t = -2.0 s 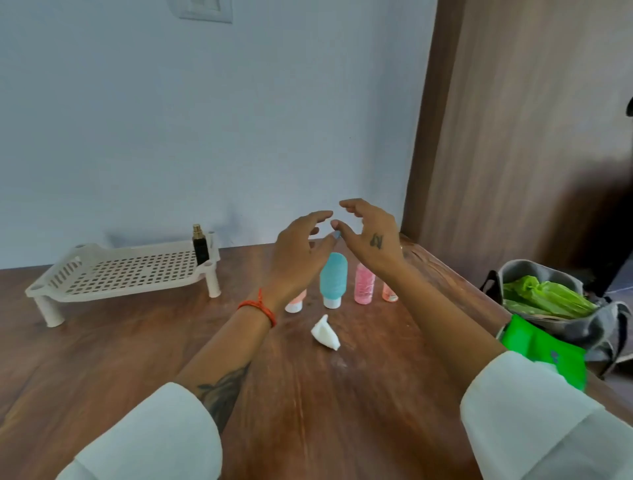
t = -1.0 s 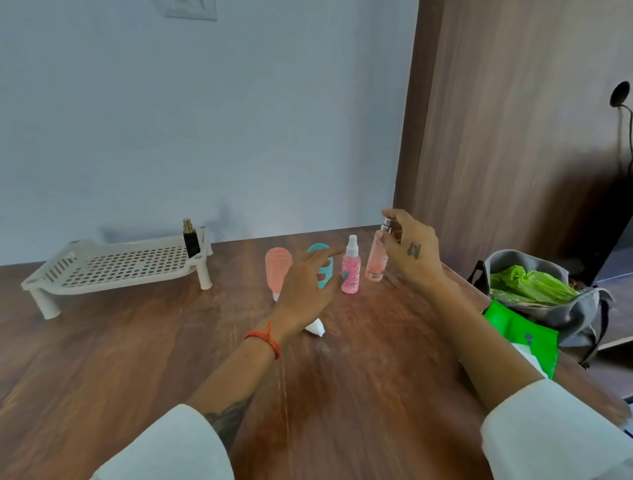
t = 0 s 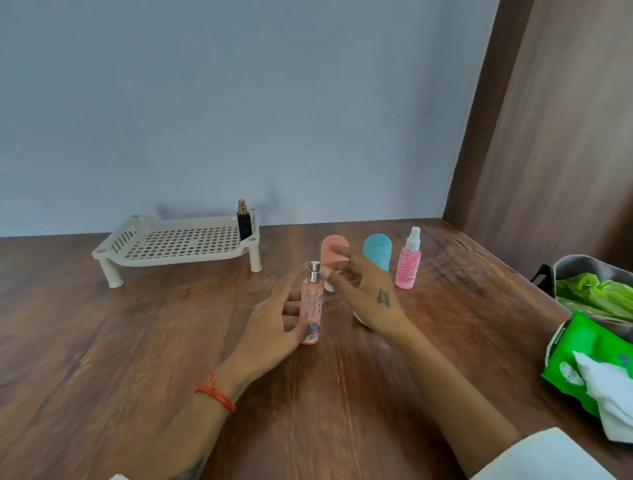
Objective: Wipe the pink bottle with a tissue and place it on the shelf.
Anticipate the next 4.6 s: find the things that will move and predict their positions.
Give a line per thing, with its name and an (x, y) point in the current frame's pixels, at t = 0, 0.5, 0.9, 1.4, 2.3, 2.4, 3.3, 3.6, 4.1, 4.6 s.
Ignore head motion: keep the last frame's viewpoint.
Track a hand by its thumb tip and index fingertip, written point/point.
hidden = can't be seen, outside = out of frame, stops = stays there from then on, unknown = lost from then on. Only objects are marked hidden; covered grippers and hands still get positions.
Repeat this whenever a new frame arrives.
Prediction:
crumpled white tissue: (359, 319) (361, 316) (317, 278) (307, 287) (323, 272) (311, 281) (323, 281) (320, 293) (318, 294) (322, 299)
left hand: (316, 322)/(310, 262) (317, 319)/(302, 259) (322, 317)/(302, 260) (331, 323)/(314, 267) (330, 324)/(299, 255) (329, 325)/(302, 256) (324, 327)/(304, 256) stops
right hand: (323, 268)/(328, 242) (356, 314)/(357, 308) (323, 281)/(322, 268) (318, 291)/(311, 280) (328, 273)/(327, 269) (318, 281)/(316, 276) (326, 281)/(327, 273) (320, 292)/(320, 285) (314, 298)/(318, 289) (318, 301)/(323, 295)

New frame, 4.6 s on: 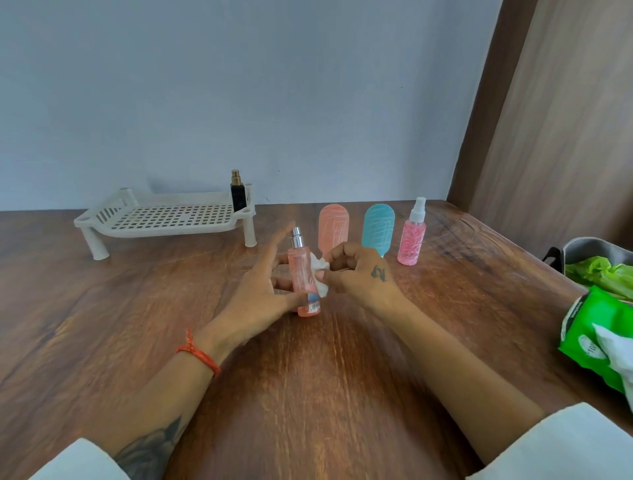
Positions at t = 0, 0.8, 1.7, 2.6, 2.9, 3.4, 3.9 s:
crumpled white tissue: (319, 271) (307, 274) (315, 247) (300, 254) (319, 251) (302, 249) (309, 246)
right hand: (314, 270)/(320, 263) (304, 275)/(298, 263) (318, 246)/(321, 234) (312, 258)/(304, 245) (321, 250)/(317, 244) (309, 253)/(308, 241) (317, 249)/(314, 240)

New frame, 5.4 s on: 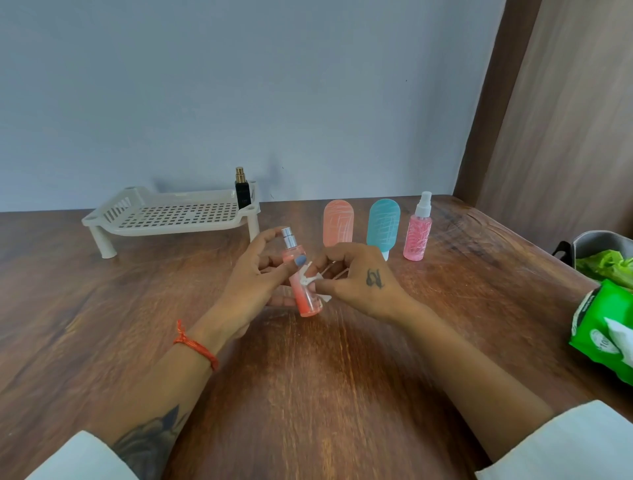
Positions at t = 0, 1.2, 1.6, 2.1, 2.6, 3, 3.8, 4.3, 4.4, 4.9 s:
crumpled white tissue: (311, 280) (305, 308) (310, 274) (317, 258) (321, 309) (313, 290) (307, 246) (305, 242) (300, 247) (305, 245)
left hand: (303, 258)/(289, 228) (300, 256)/(290, 230) (300, 255)/(293, 227) (300, 258)/(302, 228) (297, 256)/(300, 227) (308, 272)/(297, 227) (312, 274)/(305, 229) (306, 274)/(307, 232) stops
right hand: (310, 283)/(307, 277) (301, 315)/(291, 304) (311, 278)/(307, 267) (328, 266)/(320, 259) (332, 308)/(319, 303) (323, 293)/(313, 288) (323, 248)/(314, 244) (325, 245)/(313, 238) (322, 251)/(307, 246) (319, 250)/(312, 246)

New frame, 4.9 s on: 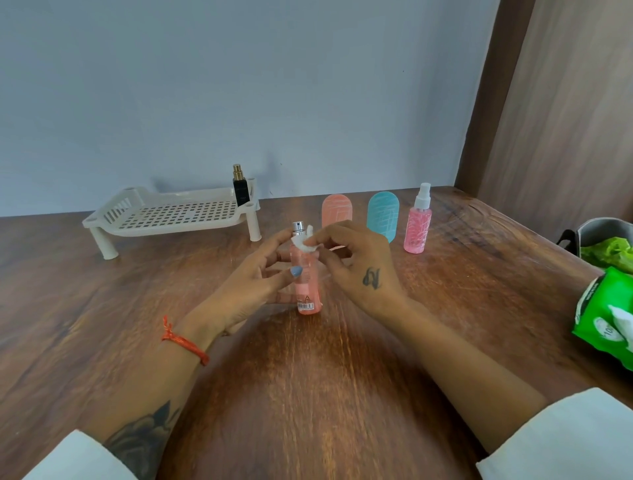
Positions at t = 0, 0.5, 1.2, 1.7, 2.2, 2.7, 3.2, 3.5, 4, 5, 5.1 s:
coral-pink perfume bottle with silver top: (306, 274) (299, 270) (306, 275) (304, 274) (304, 274) (296, 270) (299, 272) (304, 273) (310, 275) (314, 286) (312, 286)
crumpled white tissue: (303, 240) (307, 301) (298, 246) (319, 242) (308, 239) (298, 308) (312, 290) (313, 247) (306, 245) (308, 235) (308, 236)
left hand: (304, 267)/(302, 225) (305, 272)/(297, 227) (307, 273)/(301, 217) (306, 276)/(303, 220) (307, 271)/(302, 217) (305, 270)/(291, 217) (304, 277)/(296, 226) (308, 279)/(297, 227) (315, 278)/(304, 221) (317, 289)/(310, 210) (316, 289)/(309, 212)
right hand: (317, 245)/(309, 241) (316, 299)/(306, 297) (318, 248)/(305, 241) (327, 236)/(320, 231) (316, 244)/(311, 240) (303, 305)/(293, 302) (317, 292)/(309, 287) (322, 253)/(317, 246) (316, 247)/(311, 240) (316, 249)/(311, 241) (318, 259)/(311, 246)

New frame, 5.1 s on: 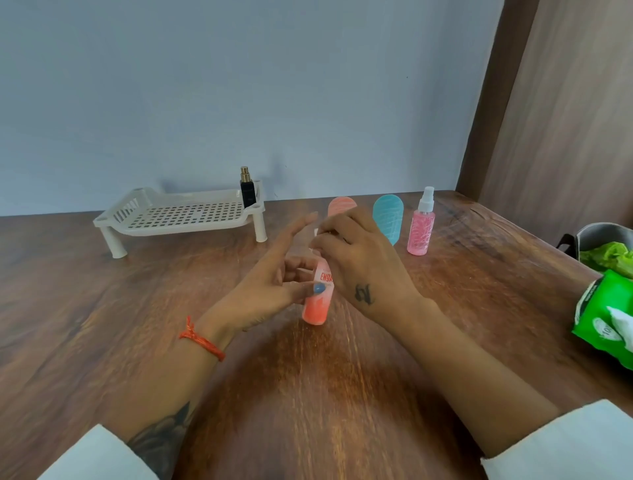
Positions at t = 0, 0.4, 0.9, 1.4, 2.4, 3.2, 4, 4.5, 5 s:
coral-pink perfume bottle with silver top: (320, 285) (317, 283) (314, 284) (319, 288) (317, 285) (319, 286) (320, 285) (301, 245) (297, 250)
crumpled white tissue: (316, 237) (336, 244) (313, 234) (321, 239) (326, 242) (337, 246) (344, 247) (335, 277) (342, 273)
left hand: (324, 288)/(318, 213) (319, 288)/(313, 216) (315, 288)/(311, 215) (320, 292)/(314, 212) (319, 290)/(318, 214) (319, 290)/(315, 216) (322, 289)/(309, 214) (298, 253)/(271, 197) (299, 258)/(268, 197)
right hand: (325, 259)/(319, 246) (345, 254)/(340, 252) (350, 271)/(323, 250) (333, 225)/(330, 235) (331, 254)/(331, 248) (338, 251)/(338, 248) (351, 241)/(349, 241) (338, 267)/(334, 264) (345, 267)/(347, 263)

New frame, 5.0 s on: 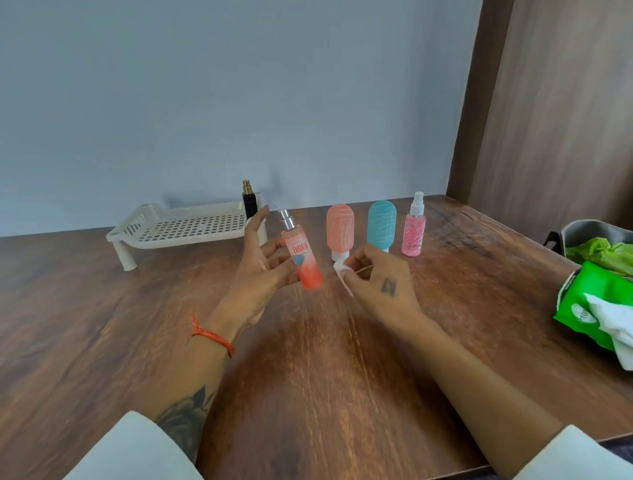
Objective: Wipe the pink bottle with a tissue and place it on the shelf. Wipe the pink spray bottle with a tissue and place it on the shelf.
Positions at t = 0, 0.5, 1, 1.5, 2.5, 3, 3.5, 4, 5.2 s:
coral-pink perfume bottle with silver top: (301, 253) (302, 262) (297, 265) (248, 203) (222, 204) stops
crumpled white tissue: (342, 274) (347, 297) stops
pink spray bottle with white nozzle: (414, 227) (414, 227) (414, 227) (414, 227) (414, 227) (414, 227) (414, 227) (414, 227) (319, 262)
left hand: (302, 261)/(272, 207) (306, 270)/(277, 208) (300, 272)/(271, 206) (234, 224)/(214, 190) (224, 239)/(207, 206) (223, 240)/(207, 207) (252, 219)/(228, 190) (341, 244)/(315, 203) (310, 242)/(303, 219)
right hand: (345, 268)/(346, 264) (319, 261)/(328, 228) (299, 263)/(277, 234) (256, 203)/(243, 185) (230, 203)/(216, 192) (230, 203)/(212, 189) (248, 169)/(245, 146) (395, 173)/(401, 146) (319, 243)/(314, 213)

